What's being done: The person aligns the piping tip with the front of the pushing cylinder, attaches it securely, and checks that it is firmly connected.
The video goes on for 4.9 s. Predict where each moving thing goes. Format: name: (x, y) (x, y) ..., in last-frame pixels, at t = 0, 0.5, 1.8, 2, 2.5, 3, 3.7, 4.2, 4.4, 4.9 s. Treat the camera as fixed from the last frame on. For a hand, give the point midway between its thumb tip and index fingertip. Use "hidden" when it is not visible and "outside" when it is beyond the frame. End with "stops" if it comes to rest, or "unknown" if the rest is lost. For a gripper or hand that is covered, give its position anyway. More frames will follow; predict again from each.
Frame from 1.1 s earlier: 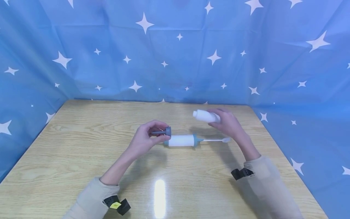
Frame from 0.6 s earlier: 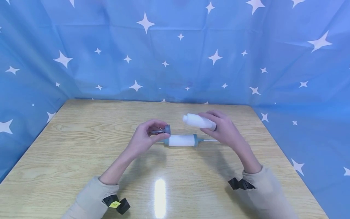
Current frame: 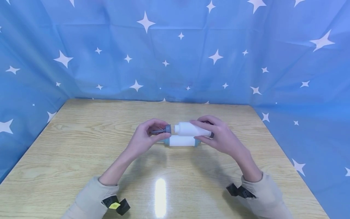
white pushing cylinder with gray plunger: (194, 130) (190, 132) (191, 132) (190, 133) (191, 133) (190, 133) stops
right hand: (198, 131) (194, 134) (193, 134) (193, 135) (193, 135) (193, 135) (192, 136) stops

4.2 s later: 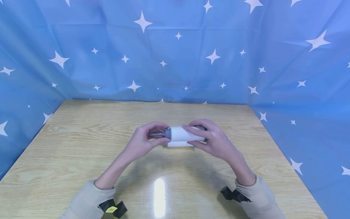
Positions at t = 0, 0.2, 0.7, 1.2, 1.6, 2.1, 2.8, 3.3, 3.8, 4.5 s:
dark gray piping tip: (164, 134) (164, 134) (163, 135) (164, 134) (162, 137) (163, 136) (157, 129) (158, 124) (157, 120) (160, 121)
white pushing cylinder with gray plunger: (188, 134) (187, 134) (186, 135) (188, 134) (185, 136) (186, 136) (180, 128) (179, 123) stops
left hand: (173, 135) (173, 135) (173, 137) (174, 135) (173, 139) (174, 139) (168, 130) (168, 125) (165, 120) (167, 121)
right hand: (190, 136) (189, 136) (188, 137) (190, 137) (188, 138) (190, 137) (191, 129) (192, 124) (189, 119) (189, 122)

